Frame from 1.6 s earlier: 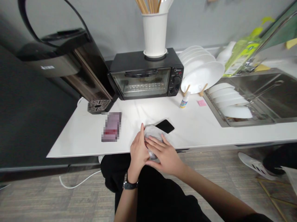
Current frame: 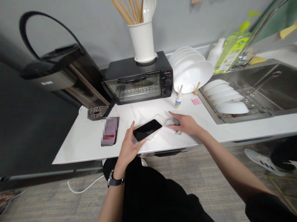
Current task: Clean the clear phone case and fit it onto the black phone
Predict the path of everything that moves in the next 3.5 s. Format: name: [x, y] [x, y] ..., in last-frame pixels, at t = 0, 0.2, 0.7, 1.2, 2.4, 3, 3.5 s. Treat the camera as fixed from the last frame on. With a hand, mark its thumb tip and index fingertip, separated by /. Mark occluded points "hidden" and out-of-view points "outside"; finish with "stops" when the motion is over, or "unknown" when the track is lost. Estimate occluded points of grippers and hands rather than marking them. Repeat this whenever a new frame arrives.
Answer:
black phone in clear case: [148, 129] [149, 129] [151, 129] [152, 131] [154, 131] [152, 134] [154, 132]
light grey cleaning cloth: [173, 124] [171, 123] [172, 127] [173, 132] [173, 139] [158, 128] [149, 131]
left hand: [145, 138]/[133, 122] [147, 138]/[136, 122] [148, 137]/[142, 122] [150, 140]/[142, 124] [151, 140]/[148, 128] [151, 144]/[140, 126] [150, 142]/[139, 125]
right hand: [169, 126]/[169, 111] [164, 125]/[163, 115] [164, 128]/[161, 122] [166, 128]/[165, 125] [169, 135]/[164, 128] [158, 138]/[155, 127] [146, 151]/[147, 130]

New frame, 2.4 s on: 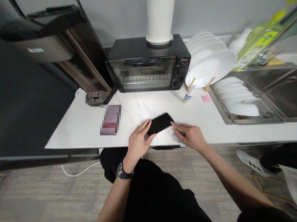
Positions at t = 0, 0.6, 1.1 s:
light grey cleaning cloth: [179, 135] [165, 121] [154, 123]
left hand: [155, 133]/[153, 121] [155, 137]/[145, 117] [154, 135]/[144, 116]
right hand: [175, 130]/[170, 122] [165, 133]/[161, 120] [149, 144]/[152, 123]

